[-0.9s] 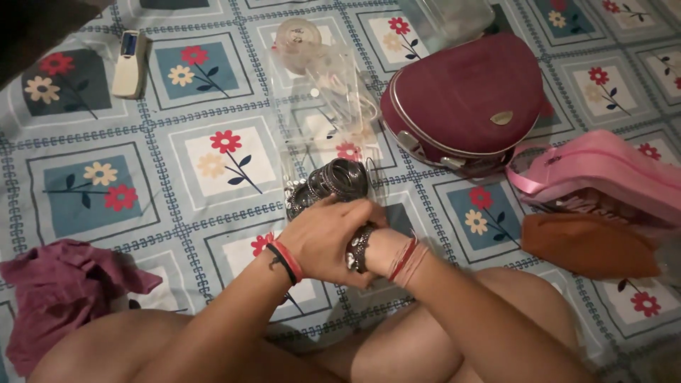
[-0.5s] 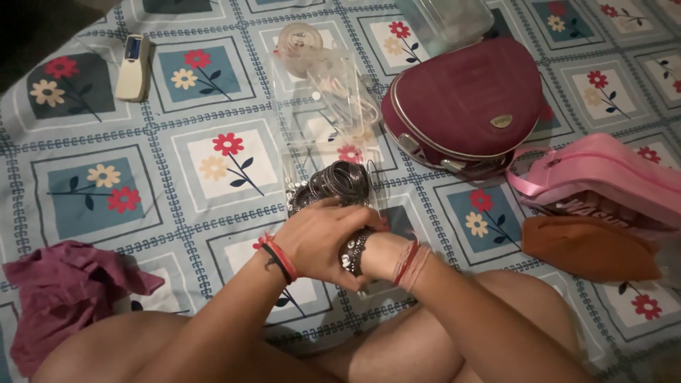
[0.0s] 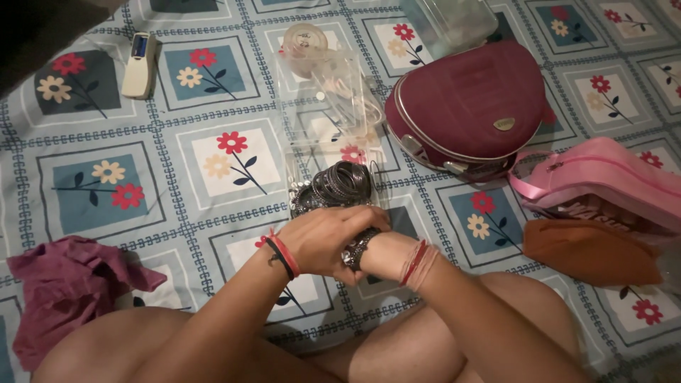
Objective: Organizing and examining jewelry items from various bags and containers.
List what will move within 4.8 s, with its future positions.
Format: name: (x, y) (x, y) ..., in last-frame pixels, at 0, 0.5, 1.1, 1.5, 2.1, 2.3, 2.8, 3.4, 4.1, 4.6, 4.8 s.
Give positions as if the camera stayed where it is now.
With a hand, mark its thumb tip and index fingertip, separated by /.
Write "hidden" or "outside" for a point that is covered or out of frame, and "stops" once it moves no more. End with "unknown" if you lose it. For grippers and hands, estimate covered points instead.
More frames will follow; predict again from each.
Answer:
chunky silver charm bracelet: (358, 249) (356, 238) (342, 169) (392, 135) (400, 172) (401, 170) (406, 167) stops
stack of dark metal bangles: (345, 182) (345, 182) (345, 182) (345, 182) (345, 182) (345, 182) (345, 175) (347, 169) stops
left hand: (358, 276)/(381, 227) (368, 279)/(386, 222) (368, 225)/(359, 154) (324, 191)/(324, 174) (309, 197)/(308, 192) (305, 199)/(302, 199) (309, 196)/(307, 195) (364, 206)/(339, 140) (363, 208)/(353, 156) (363, 211)/(352, 163) (365, 212)/(354, 162)
right hand: (357, 274)/(351, 264) (361, 278)/(348, 261) (358, 200)/(353, 194) (410, 154)/(403, 150) (402, 192)/(409, 177) (379, 193)/(381, 183) (350, 205)/(354, 179) (360, 181)/(354, 175) (376, 174)/(360, 174) (371, 170)/(350, 179) (381, 161)/(366, 182)

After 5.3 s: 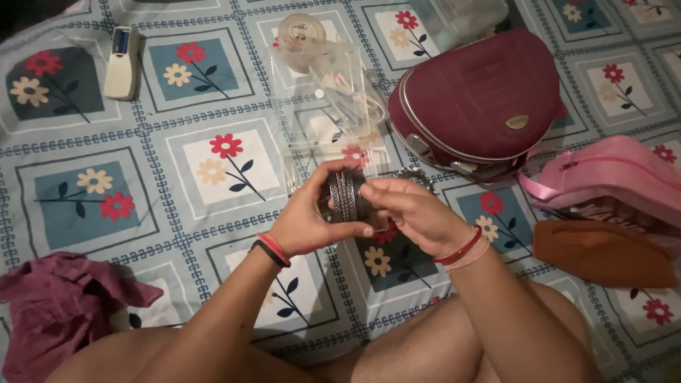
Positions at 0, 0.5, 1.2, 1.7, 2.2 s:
stack of dark metal bangles: (347, 195) (353, 195) (383, 202) (396, 190) (386, 192)
dark patterned metal bangle: hidden (340, 197) (339, 200) (280, 177) (249, 199)
left hand: (366, 234)/(356, 166) (369, 234)/(358, 165) (365, 236)/(359, 165) (292, 192)/(279, 152) (309, 231)/(318, 167)
right hand: (369, 187)/(351, 201) (374, 184)/(355, 194) (393, 205)/(382, 191) (414, 176)/(383, 163) (401, 184)/(377, 177)

